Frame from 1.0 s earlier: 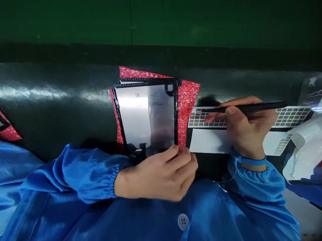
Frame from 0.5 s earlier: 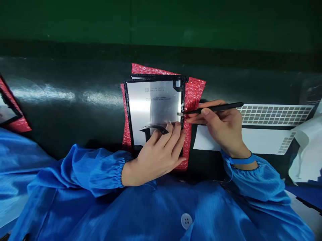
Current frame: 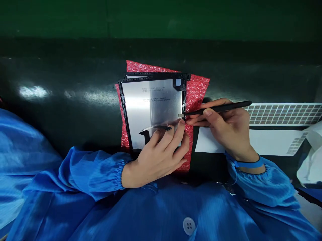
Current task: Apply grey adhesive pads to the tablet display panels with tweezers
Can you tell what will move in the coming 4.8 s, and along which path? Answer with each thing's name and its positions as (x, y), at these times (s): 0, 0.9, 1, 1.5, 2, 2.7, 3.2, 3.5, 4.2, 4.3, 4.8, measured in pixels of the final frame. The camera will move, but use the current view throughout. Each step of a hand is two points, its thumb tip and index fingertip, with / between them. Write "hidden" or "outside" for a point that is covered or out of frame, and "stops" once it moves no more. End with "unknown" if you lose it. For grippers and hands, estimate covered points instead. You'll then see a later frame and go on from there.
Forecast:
black tweezers: (219, 108) (218, 108) (218, 108) (218, 108) (218, 108) (220, 107) (302, 124) (261, 131) (265, 136) (267, 137) (305, 140)
left hand: (185, 154)/(186, 133) (186, 152)/(186, 133) (186, 152)/(186, 133) (185, 152)/(185, 133) (185, 151)/(185, 133) (186, 153)/(186, 133) (131, 123)/(126, 107) (132, 116)/(126, 93) (129, 123)/(115, 98) (130, 126)/(116, 101) (201, 180)/(211, 162)
right hand: (201, 109)/(200, 106) (200, 108)/(200, 106) (200, 109)/(200, 106) (200, 108)/(200, 106) (201, 108)/(200, 106) (205, 107)/(203, 104) (280, 119)/(275, 113) (242, 127)/(239, 125) (268, 133)/(253, 127) (269, 134)/(257, 130) (295, 132)/(284, 127)

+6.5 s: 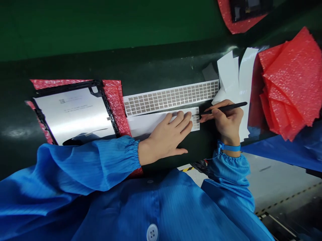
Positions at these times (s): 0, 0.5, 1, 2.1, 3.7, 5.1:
black tweezers: (224, 108) (177, 100) (48, 101) (49, 101) (165, 98) (175, 98)
tablet display panel on red bubble wrap: (75, 119) (75, 119) (75, 119) (75, 119) (89, 122) outside
tablet display panel on red bubble wrap: (249, 9) (249, 9) (249, 9) (249, 9) (249, 9) outside
small grey adhesive pad: (197, 115) (151, 112) (35, 120) (41, 120) hidden hidden
left hand: (187, 147)/(190, 121) (148, 178)/(142, 152) (101, 150)/(104, 124) (94, 145)/(98, 132) (49, 112)/(31, 95) outside
right hand: (210, 107)/(210, 108) (167, 100)/(168, 103) (35, 106)/(47, 105) (48, 108)/(44, 107) (151, 94)/(153, 102) (164, 92)/(163, 97)

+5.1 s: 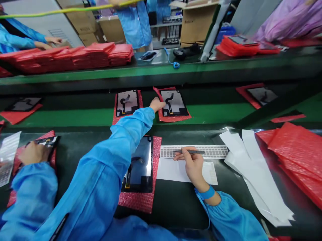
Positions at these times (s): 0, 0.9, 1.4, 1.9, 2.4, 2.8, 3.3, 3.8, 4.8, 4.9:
black tweezers: (189, 151) (189, 148) (174, 144) (175, 144) (173, 143) (169, 146) (167, 149) stops
tablet display panel on red bubble wrap: (174, 103) (137, 160) (138, 153) stops
small grey adhesive pad: hidden hidden hidden (160, 148) (159, 147) (153, 151) (151, 154) (152, 154) (153, 157) (153, 157)
left hand: (169, 100)/(165, 99) (120, 166)/(113, 156) (156, 176)/(160, 165) (161, 175)/(163, 160) (161, 173)/(163, 160) (155, 180)/(157, 168) (155, 177)/(153, 162) (155, 178)/(153, 162) (156, 178)/(154, 160) (156, 178)/(154, 160)
right hand: (183, 147)/(183, 150) (182, 144)/(183, 145) (165, 144)/(169, 144) (167, 146)/(168, 144) (167, 144)/(168, 143) (164, 146)/(165, 147) (159, 151)/(161, 150) (160, 153)/(161, 150) stops

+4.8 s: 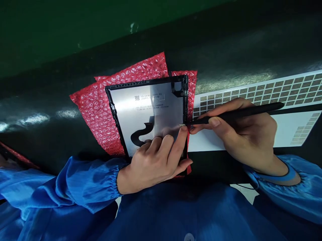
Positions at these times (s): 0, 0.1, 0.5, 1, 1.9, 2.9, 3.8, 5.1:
black tweezers: (235, 114) (235, 114) outside outside outside outside (141, 109) (147, 104)
tablet display panel on red bubble wrap: (149, 122) (149, 122) (149, 122) (149, 122) (149, 122) (149, 122) (149, 122) (143, 144)
small grey adhesive pad: hidden hidden hidden hidden (302, 131) (259, 146) (121, 120) (120, 121)
left hand: (191, 155)/(182, 127) (190, 155)/(182, 126) (190, 155)/(180, 126) (250, 183)/(262, 157) (264, 174)/(284, 140) (225, 219)/(213, 178) (150, 151)/(158, 138) (101, 130)/(99, 138)
right hand: (205, 120)/(205, 117) (206, 118)/(206, 115) (295, 114)/(292, 109) outside outside unknown

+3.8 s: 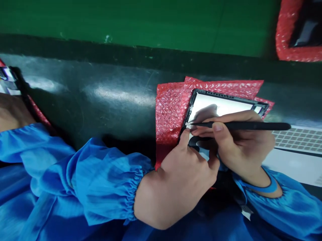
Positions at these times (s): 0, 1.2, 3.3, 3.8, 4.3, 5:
black tweezers: (241, 126) (249, 124) outside outside (306, 141) outside
tablet display panel on red bubble wrap: (221, 131) (213, 155) hidden hidden hidden hidden
tablet display panel on red bubble wrap: (306, 25) (306, 25) hidden (161, 55) (183, 135) (193, 136)
left hand: (201, 160)/(205, 150) (165, 127)/(156, 134) unknown
right hand: (210, 122)/(211, 121) (231, 120)/(225, 117) outside outside/(315, 150) (272, 135)/(279, 132) (293, 139)/(287, 134)

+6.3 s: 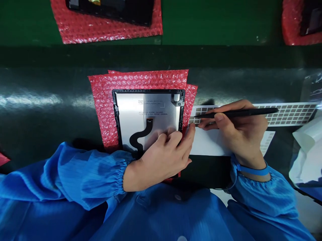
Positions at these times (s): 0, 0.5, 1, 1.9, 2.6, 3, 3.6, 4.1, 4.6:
black tweezers: (236, 113) (220, 121) (216, 122) (244, 129) (315, 160) (314, 159) (313, 156) outside (151, 119)
small grey adhesive pad: (192, 118) (176, 128) (177, 131) hidden (180, 135) (180, 135) (180, 135) (180, 135) hidden
small grey adhesive pad: hidden hidden hidden hidden hidden hidden (263, 150) (268, 157) (117, 130)
left hand: (190, 155)/(191, 133) (184, 167)/(186, 147) (178, 158)/(176, 135) (175, 157)/(177, 133) (233, 179)/(247, 152) (229, 177)/(246, 153) (228, 177)/(243, 153) (231, 191)/(240, 163) (156, 160)/(158, 136)
right hand: (212, 113)/(215, 110) (204, 120)/(202, 119) (198, 123)/(198, 122) (232, 129)/(226, 124) (289, 151)/(287, 149) (291, 150)/(286, 149) (287, 148)/(287, 149) (311, 155)/(319, 156) (133, 118)/(138, 118)

